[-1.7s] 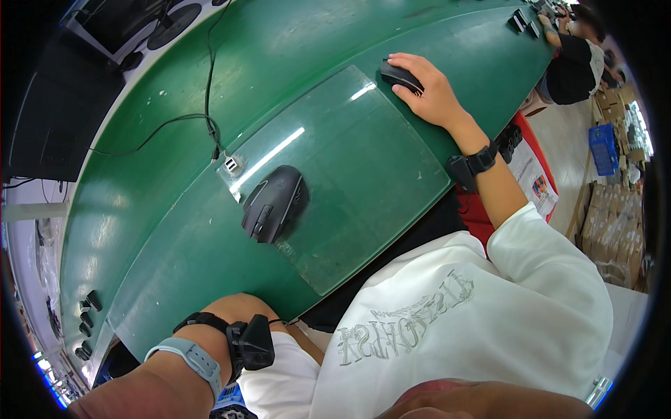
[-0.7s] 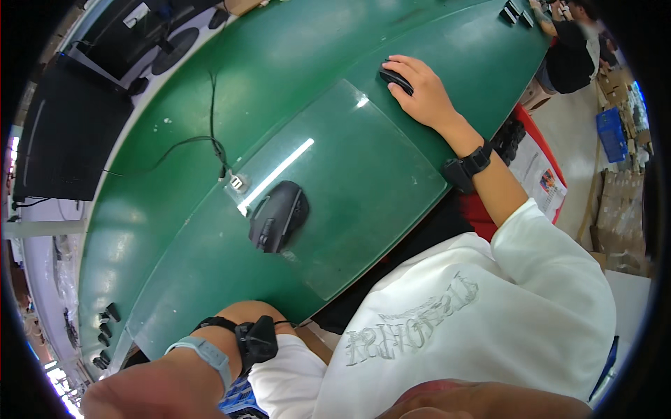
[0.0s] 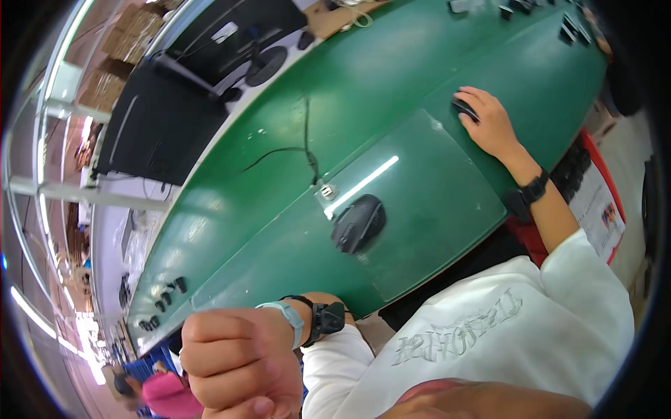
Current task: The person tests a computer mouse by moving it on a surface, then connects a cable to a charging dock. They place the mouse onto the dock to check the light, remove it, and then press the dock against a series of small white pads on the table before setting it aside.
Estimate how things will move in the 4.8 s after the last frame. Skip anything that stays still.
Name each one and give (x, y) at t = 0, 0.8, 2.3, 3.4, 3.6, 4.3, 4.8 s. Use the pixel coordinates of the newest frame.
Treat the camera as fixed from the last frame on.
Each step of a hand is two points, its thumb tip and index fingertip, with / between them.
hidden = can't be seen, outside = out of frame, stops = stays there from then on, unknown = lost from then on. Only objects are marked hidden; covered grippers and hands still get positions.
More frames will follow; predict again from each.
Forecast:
left hand: (284, 412)/(260, 399) (287, 393)/(252, 374) (275, 391)/(246, 383) (276, 376)/(250, 370) (283, 372)/(259, 366) unknown

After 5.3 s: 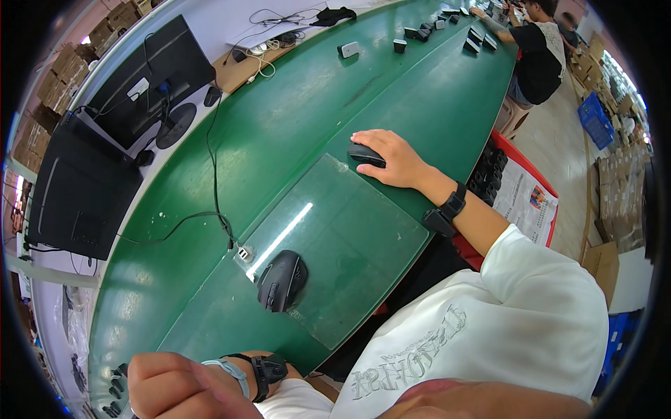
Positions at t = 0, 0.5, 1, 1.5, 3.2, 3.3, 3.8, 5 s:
left hand: (223, 373)/(219, 403) outside outside outside (242, 402)/(223, 410) outside outside (239, 393)/(224, 402)

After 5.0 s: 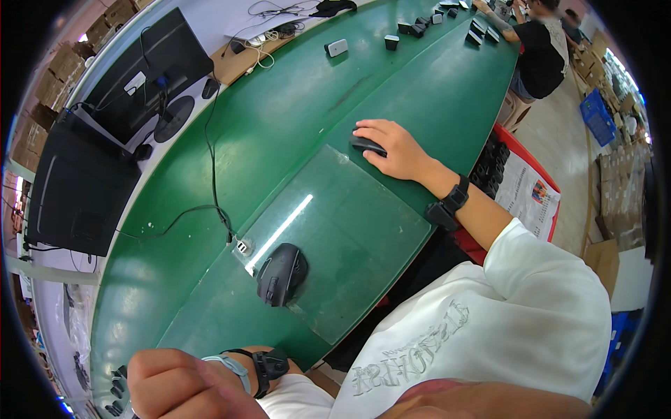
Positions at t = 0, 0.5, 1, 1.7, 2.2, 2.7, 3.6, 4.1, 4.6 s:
left hand: (237, 395)/(222, 404) outside outside outside outside outside outside outside outside

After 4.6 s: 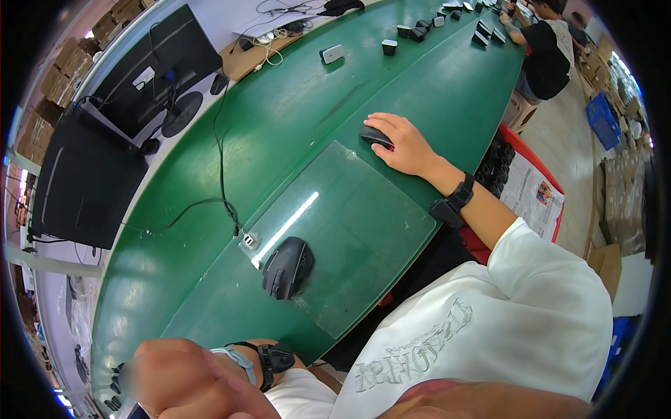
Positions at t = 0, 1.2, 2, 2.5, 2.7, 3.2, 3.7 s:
left hand: outside (223, 280)/(214, 271) (225, 276)/(214, 269) stops

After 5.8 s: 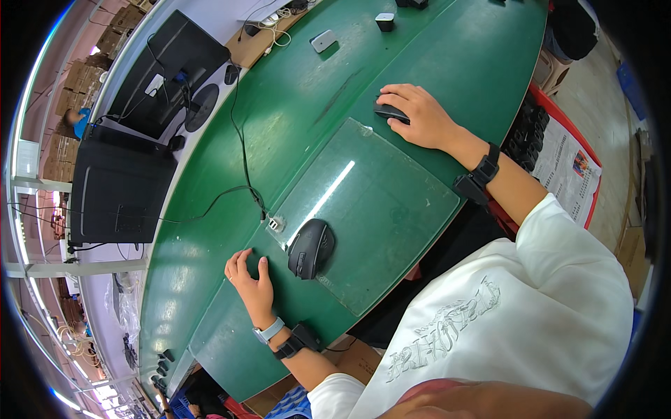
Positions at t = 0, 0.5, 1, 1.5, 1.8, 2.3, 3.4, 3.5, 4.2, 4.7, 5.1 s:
black charging dock with white base: (324, 41) (324, 41) (324, 41) (324, 41) (324, 41) (305, 50) (223, 265) (223, 266) (237, 249) (243, 247) (246, 248)
black charging cable: (223, 193) (223, 193) (223, 193) (223, 193) (223, 193) (223, 193) (225, 184) (225, 182) (234, 180) (238, 178) (236, 171)
left hand: (263, 259)/(250, 252) (263, 259)/(249, 252) (265, 258)/(251, 250) (262, 257)/(250, 251) (262, 255)/(250, 248) (255, 256)/(245, 253) (229, 235)/(230, 226) (230, 235)/(230, 227) (240, 228)/(250, 228) stops
right hand: (394, 119)/(385, 102) (394, 125)/(379, 103) (397, 124)/(384, 105) (398, 124)/(383, 106) (399, 119)/(386, 100) (321, 53)/(306, 40) (271, 191)/(268, 189) (270, 189)/(268, 187) (255, 198)/(248, 187) (251, 210)/(248, 192) (253, 216)/(253, 204)

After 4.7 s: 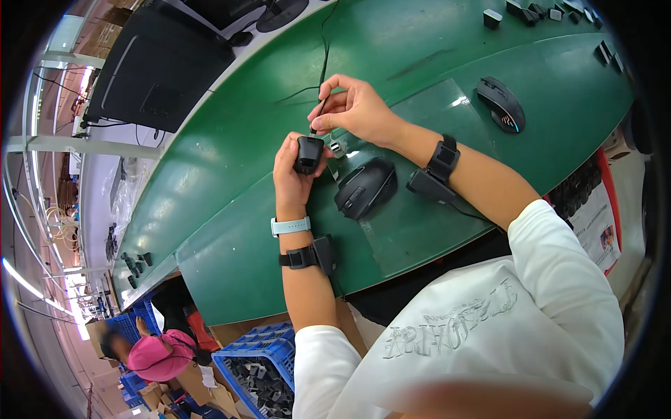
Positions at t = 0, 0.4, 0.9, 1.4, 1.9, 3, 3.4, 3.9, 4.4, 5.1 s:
black wireless mouse: (366, 188) (366, 188) (366, 188) (367, 194) (338, 96) (317, 128) (356, 195) stops
black charging dock with white base: (308, 154) (310, 156) (306, 149) (286, 133) (307, 137) (309, 150) (293, 142) (304, 143) (311, 144) (311, 148)
black charging cable: (305, 89) (304, 82) (293, 101) (264, 94) (260, 109) (253, 122) (280, 95) (290, 94) (297, 98) (297, 101)
left hand: (289, 137)/(308, 143) (292, 134)/(308, 141) (287, 138)/(301, 131) (268, 136)/(280, 119) (313, 139)/(295, 120) (320, 154)/(308, 126) (307, 137)/(288, 134) (318, 140)/(300, 136) (325, 147)/(310, 139) (325, 150)/(312, 142)
right hand: (317, 122)/(321, 102) (315, 130)/(320, 117) (315, 118)/(320, 111) (387, 197)/(349, 179) (346, 97)/(333, 79) (329, 157)/(321, 105) (378, 193)/(343, 182) (342, 150)/(332, 131) (334, 135)/(328, 123) (336, 138)/(332, 132)

